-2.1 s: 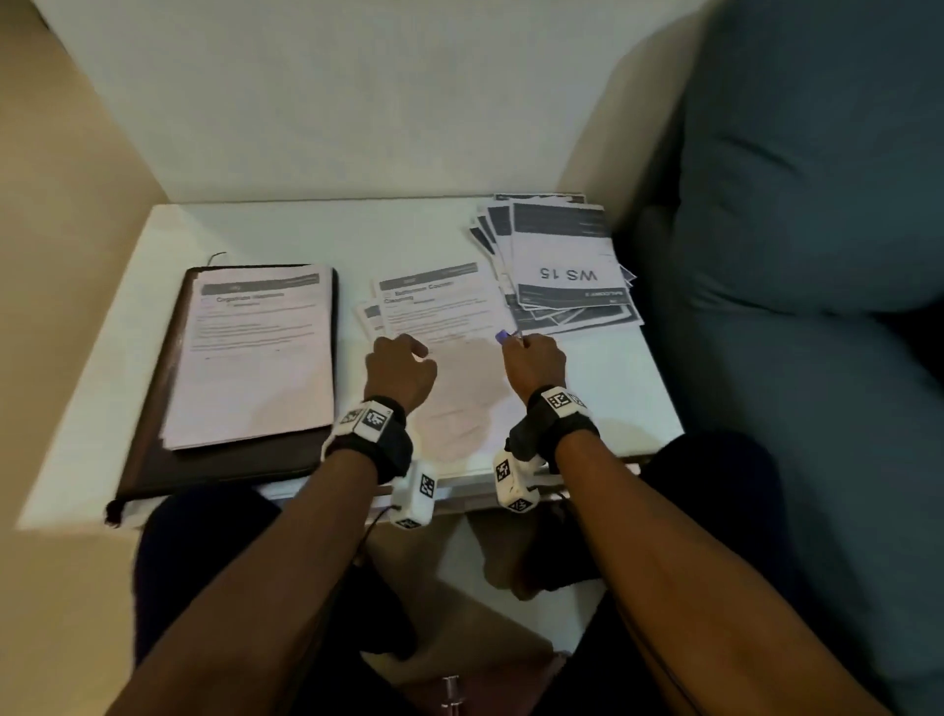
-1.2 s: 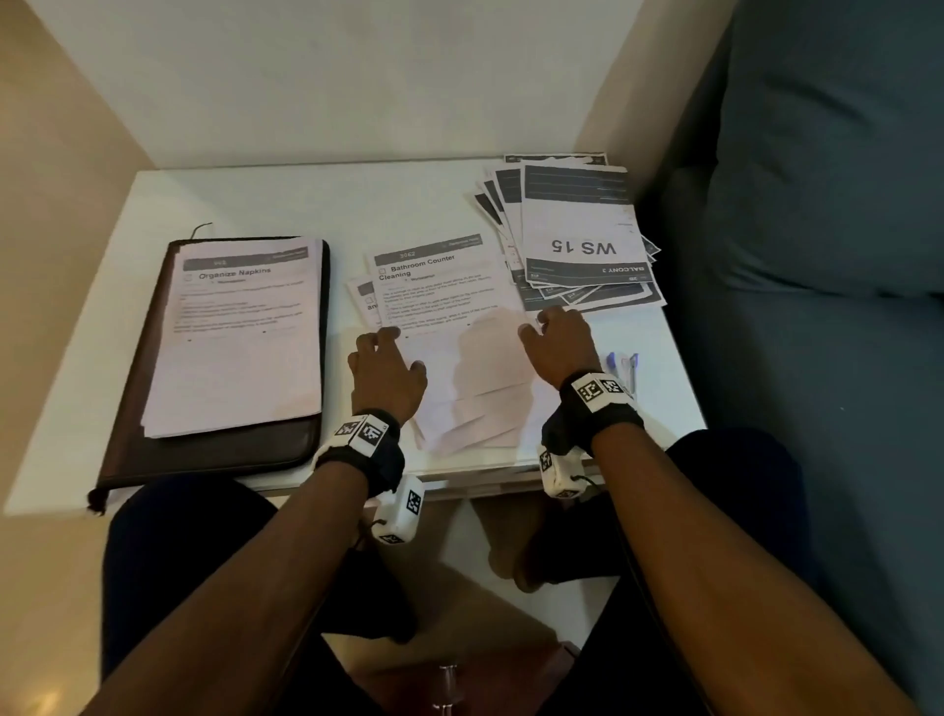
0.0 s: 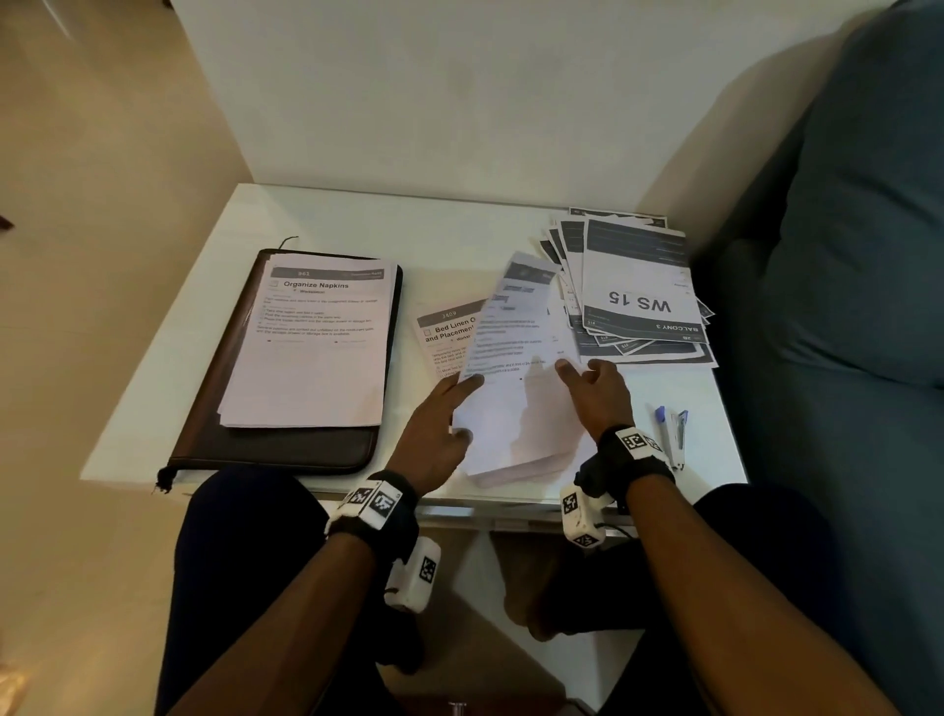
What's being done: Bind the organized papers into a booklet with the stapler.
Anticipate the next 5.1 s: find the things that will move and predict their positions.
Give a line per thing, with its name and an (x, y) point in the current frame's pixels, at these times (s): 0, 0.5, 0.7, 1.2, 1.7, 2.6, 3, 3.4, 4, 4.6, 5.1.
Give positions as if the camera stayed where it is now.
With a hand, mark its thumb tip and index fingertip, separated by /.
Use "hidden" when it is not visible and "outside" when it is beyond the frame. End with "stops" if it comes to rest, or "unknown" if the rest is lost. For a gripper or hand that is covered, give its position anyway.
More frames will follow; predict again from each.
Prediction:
Bathroom Counter Cleaning sheet: (516, 366) (467, 431) (443, 428) (450, 434) (451, 428) (431, 406) (440, 391) (439, 383) (461, 384) (466, 399) (464, 443)
Bed Linen Organization sheet: (454, 343) (454, 343) (454, 343) (509, 362) (561, 355) (520, 376) (546, 361) (598, 324) (547, 335) (540, 373) hidden
left hand: (462, 436)/(480, 379) (420, 451)/(431, 409) (397, 451)/(410, 411) (397, 452)/(414, 411) (396, 450)/(414, 405) (419, 415)/(432, 364) (407, 411)/(401, 337) (381, 405)/(366, 331) (406, 406)/(383, 345) (410, 401)/(399, 357) (420, 449)/(418, 423)
right hand: (559, 364)/(588, 364) (516, 397)/(512, 383) (534, 377)/(559, 371) (520, 398)/(567, 371) (584, 365)/(591, 347) (562, 395)/(563, 373) (571, 388)/(581, 367) (621, 362)/(632, 346) (547, 398)/(547, 380) (533, 404)/(527, 396) (522, 442)/(516, 424)

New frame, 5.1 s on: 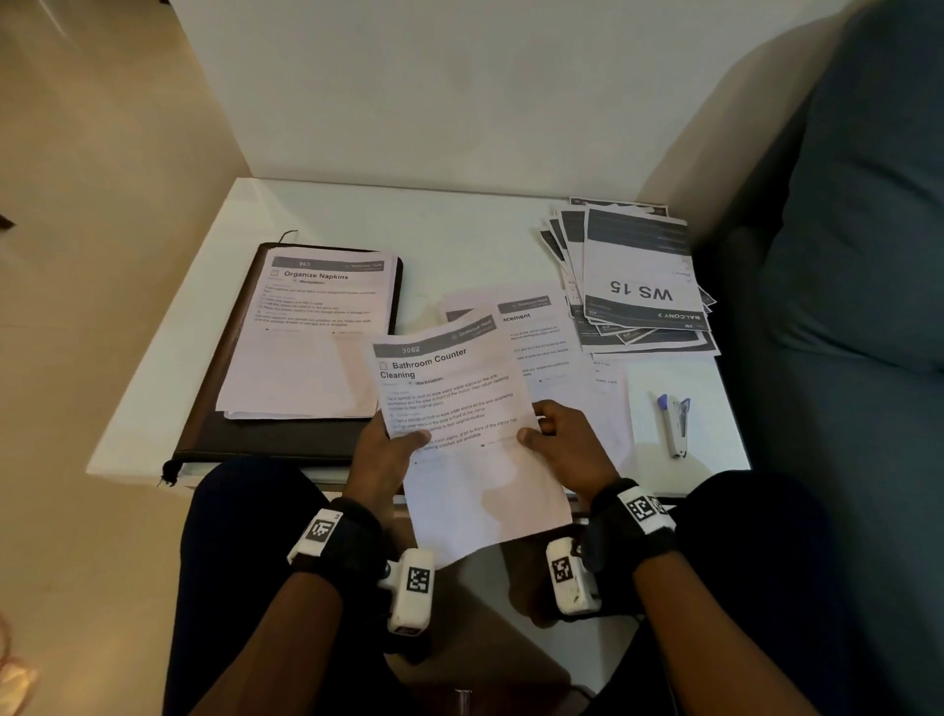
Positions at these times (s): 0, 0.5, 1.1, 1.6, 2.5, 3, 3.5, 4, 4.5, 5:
Bathroom Counter Cleaning sheet: (466, 434) (464, 448) (455, 441) (457, 442) (459, 435) (466, 433) (460, 427) (461, 446) (463, 443) (455, 393)
Bed Linen Organization sheet: hidden hidden hidden hidden hidden hidden hidden (433, 370) (433, 368) (464, 431)
Placemat Placement sheet: (549, 362) (549, 362) (524, 368) (524, 375) (544, 359) (612, 308) (581, 317) (655, 255) (665, 224) (585, 273)
left hand: (422, 440)/(420, 414) (409, 460)/(417, 426) (405, 453)/(409, 421) (405, 452)/(409, 420) (407, 441)/(407, 413) (418, 433)/(391, 386) (411, 433)/(374, 379) (405, 441)/(419, 419) (413, 437)/(417, 422) (417, 436)/(416, 420)
right hand: (524, 431)/(518, 414) (547, 398)/(593, 384) (542, 404)/(601, 378) (578, 380)/(594, 371) (626, 357)/(622, 349) (676, 350)/(681, 325) (643, 367)/(644, 343) (667, 336)/(688, 312) (657, 318)/(678, 298) (601, 352)/(606, 328)

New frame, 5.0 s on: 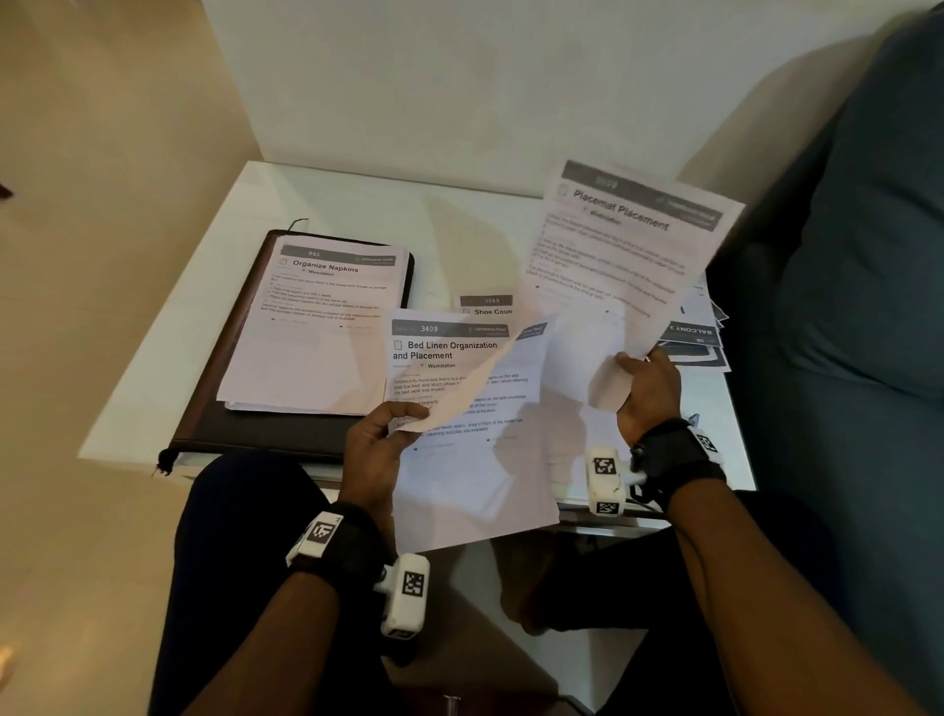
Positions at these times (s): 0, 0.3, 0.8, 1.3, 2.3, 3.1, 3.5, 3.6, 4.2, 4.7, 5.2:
Bathroom Counter Cleaning sheet: (465, 396) (475, 433) (477, 445) (477, 437) (452, 429) (448, 431) (448, 427) (451, 429) (372, 377) hidden hidden
Bed Linen Organization sheet: (472, 435) (457, 377) (463, 382) (439, 380) hidden hidden hidden hidden hidden hidden hidden
Placemat Placement sheet: (617, 283) (653, 268) (653, 264) (572, 312) hidden hidden hidden hidden hidden hidden hidden
Shoe Counter Surface Cleaning sheet: (490, 306) (490, 306) (490, 306) (490, 306) (490, 306) (536, 363) (592, 278) (597, 258) (456, 408) (449, 432) (450, 431)
Bedside Table Cleaning sheet: hidden hidden hidden hidden hidden hidden (501, 332) (501, 332) (501, 332) (501, 332) (537, 373)
left hand: (424, 438)/(423, 422) (415, 447)/(424, 424) (418, 444)/(422, 433) (425, 444)/(422, 429) (398, 421)/(373, 384) (396, 420)/(377, 386) (395, 418)/(375, 385) (396, 418)/(376, 385) (392, 413)/(381, 385) (398, 438)/(378, 388) (396, 437)/(374, 386)
right hand: (614, 362)/(620, 338) (635, 350)/(645, 329) (624, 357)/(634, 332) (596, 383)/(597, 361) (552, 401)/(602, 382) (579, 381)/(587, 381) (666, 300)/(664, 294) (668, 308)/(667, 299) (533, 422)/(529, 415) (561, 393)/(610, 377) (571, 383)/(596, 372)

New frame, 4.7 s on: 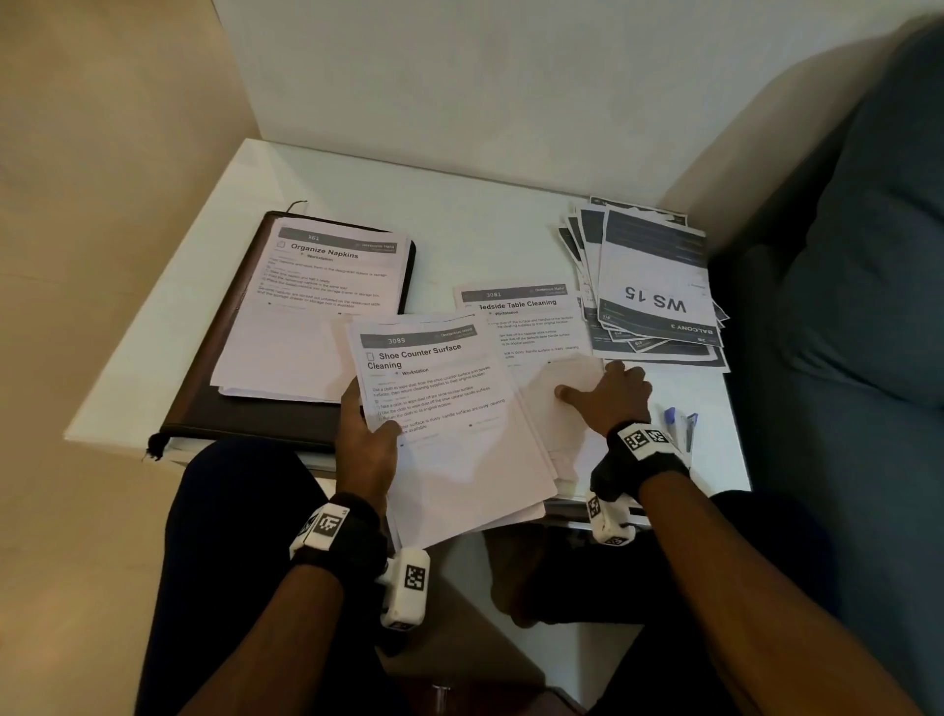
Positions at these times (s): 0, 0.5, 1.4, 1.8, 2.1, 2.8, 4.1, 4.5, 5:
Shoe Counter Surface Cleaning sheet: (451, 425) (452, 425) (452, 426) (400, 424) hidden hidden hidden hidden hidden
Bedside Table Cleaning sheet: (540, 366) (543, 368) (568, 306) (484, 383) (448, 418) (451, 425) (464, 428) stops
Replace Bottle Pump Head sheet: hidden hidden hidden (553, 366) (553, 366) (553, 366) (590, 298) (592, 299) (611, 282)
left hand: (396, 429)/(377, 377) (394, 428)/(373, 375) (394, 424)/(355, 366) (393, 420)/(358, 369) (398, 419)/(359, 370) (395, 422)/(355, 370) (402, 423)/(402, 374) (399, 422)/(395, 369) (403, 423)/(412, 381)
right hand: (562, 388)/(610, 374) (572, 379)/(597, 368) (629, 350)/(625, 333) (555, 407)/(549, 390) (514, 429)/(508, 420) (556, 401)/(608, 389) (633, 346)/(639, 327) (634, 347)/(639, 328) (639, 342)/(646, 323)

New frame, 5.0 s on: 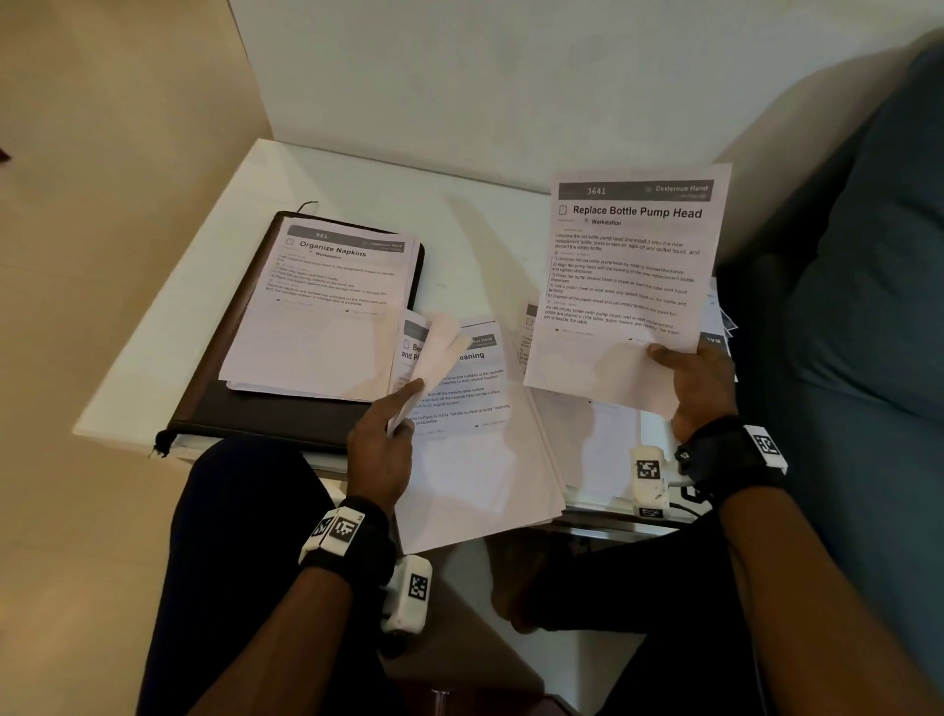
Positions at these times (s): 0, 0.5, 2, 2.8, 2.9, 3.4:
Bedside Table Cleaning sheet: (475, 434) (472, 434) (464, 415) (438, 404) (437, 402) (474, 408)
Place Eggs sheet: (586, 425) (586, 425) (586, 425) (579, 402) (581, 424) (588, 390)
left hand: (408, 425)/(418, 383) (405, 426)/(414, 388) (407, 418)/(394, 377) (386, 414)/(373, 382) (387, 415)/(377, 382) (408, 421)/(407, 384)
right hand: (647, 350)/(654, 331) (641, 358)/(647, 340) (532, 433)/(516, 437) (598, 417)/(622, 414) (609, 428)/(616, 421) (565, 425)/(556, 405)

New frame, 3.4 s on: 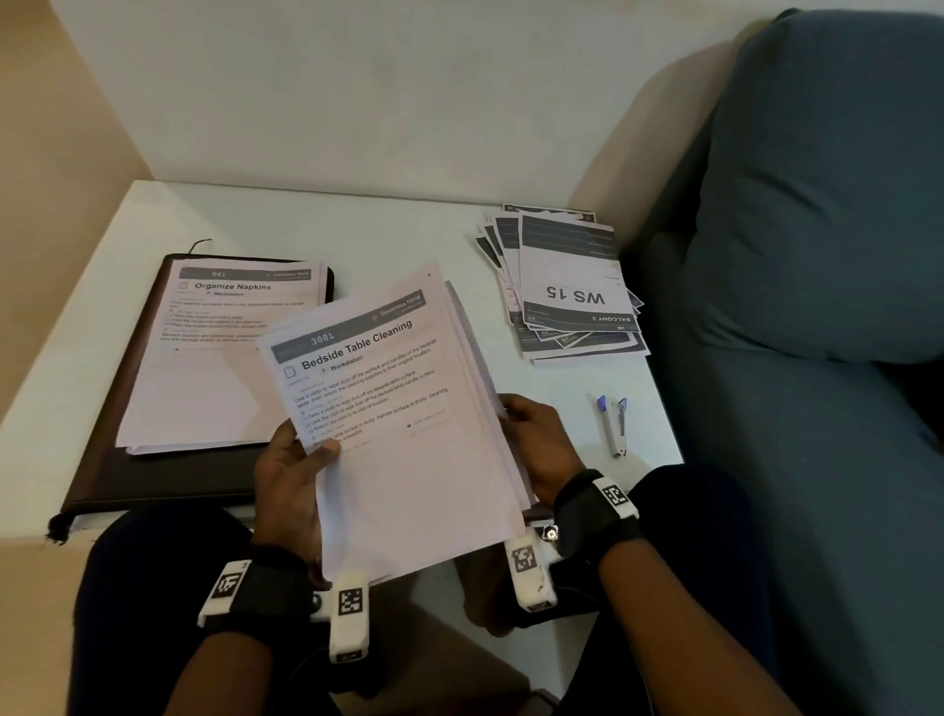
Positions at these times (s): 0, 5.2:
Bedside Table Cleaning sheet: (401, 425) (288, 294)
stack of gray and white WS signs: (568, 283) (472, 324)
left hand: (335, 451)/(327, 414) (288, 366)/(271, 348)
right hand: (493, 425)/(482, 407) (511, 345)/(527, 338)

